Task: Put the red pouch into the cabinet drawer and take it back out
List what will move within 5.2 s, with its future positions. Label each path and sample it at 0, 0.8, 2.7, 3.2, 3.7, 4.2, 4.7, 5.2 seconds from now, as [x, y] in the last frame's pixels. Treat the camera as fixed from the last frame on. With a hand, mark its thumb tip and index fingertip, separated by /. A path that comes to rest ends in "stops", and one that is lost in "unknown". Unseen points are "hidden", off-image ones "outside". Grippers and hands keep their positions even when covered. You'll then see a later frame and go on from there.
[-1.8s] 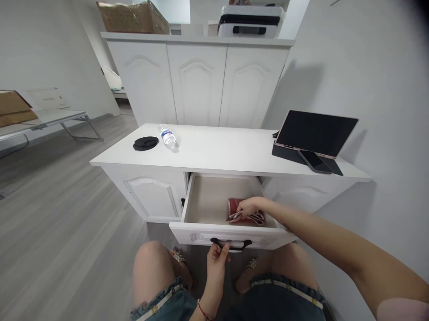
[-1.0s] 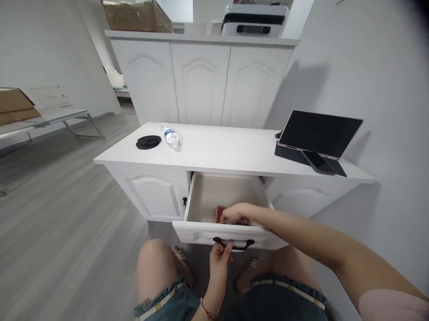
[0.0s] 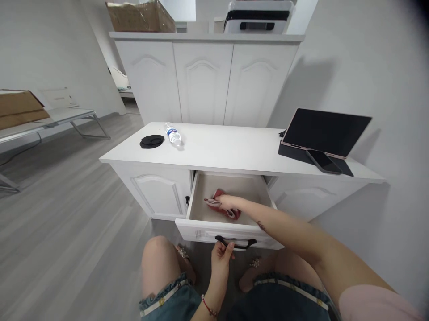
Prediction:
red patterned cloth pouch: [225, 205] [272, 190] [202, 205] [211, 204] [232, 206] [263, 211] [273, 216] [265, 222]
white drawer with black handle: [233, 221] [236, 216] hidden hidden [236, 206] stops
left hand: [232, 241]/[226, 254] [232, 232]/[228, 245] unknown
right hand: [221, 210]/[216, 207] [284, 183]/[283, 174] [196, 227]/[186, 224] [204, 219]/[197, 215] [227, 219]/[218, 215] [258, 222]/[247, 217] [264, 226]/[261, 219] [254, 229]/[253, 221]

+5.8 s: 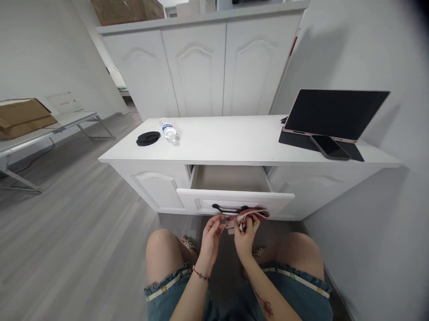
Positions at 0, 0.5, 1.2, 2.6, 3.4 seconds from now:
red patterned cloth pouch: [247, 216] [227, 218] [200, 215] [200, 213] [228, 266]
left hand: [220, 221]/[220, 217] [209, 233]/[210, 231] [203, 247]/[202, 243] [207, 246]/[208, 249] [228, 208]/[225, 211]
right hand: [238, 221]/[241, 217] [219, 224]/[218, 221] [193, 217]/[194, 213] [191, 225]/[186, 224] [229, 265]/[225, 261]

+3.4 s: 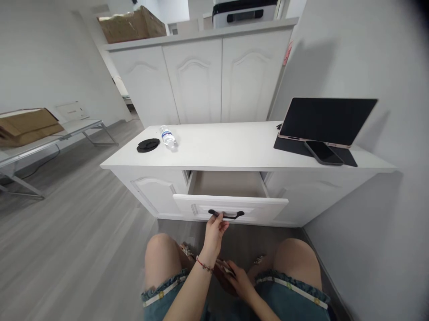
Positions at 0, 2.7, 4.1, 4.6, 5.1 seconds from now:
red patterned cloth pouch: [225, 274] [230, 264] hidden [230, 267] [234, 258]
white drawer with black handle: [227, 202] [225, 182] stops
left hand: [224, 213]/[221, 216] [216, 256]/[221, 260] [222, 206]/[220, 205] [222, 207]/[220, 210] [221, 222]/[221, 221]

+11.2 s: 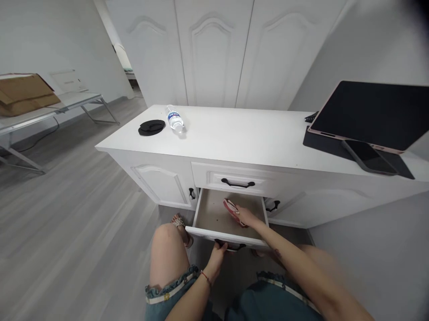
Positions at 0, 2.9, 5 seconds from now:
red patterned cloth pouch: [235, 212] [223, 221] [244, 230]
white drawer with black handle: [230, 229] hidden [233, 216]
right hand: [234, 211]/[233, 207] [221, 230]/[216, 227] [239, 231]/[242, 227]

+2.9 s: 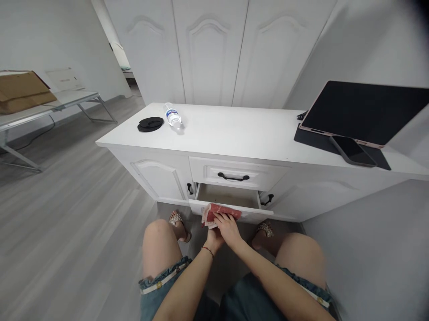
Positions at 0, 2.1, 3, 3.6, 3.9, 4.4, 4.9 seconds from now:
red patterned cloth pouch: [220, 214] [239, 223] [217, 223] [211, 218] [207, 216] [201, 214] [203, 218]
right hand: [218, 223]/[212, 219] [235, 223]/[237, 220] [217, 222]/[218, 221] [207, 212]/[209, 210] [200, 211]/[203, 210] [190, 217]/[193, 212] [194, 222]/[196, 217]

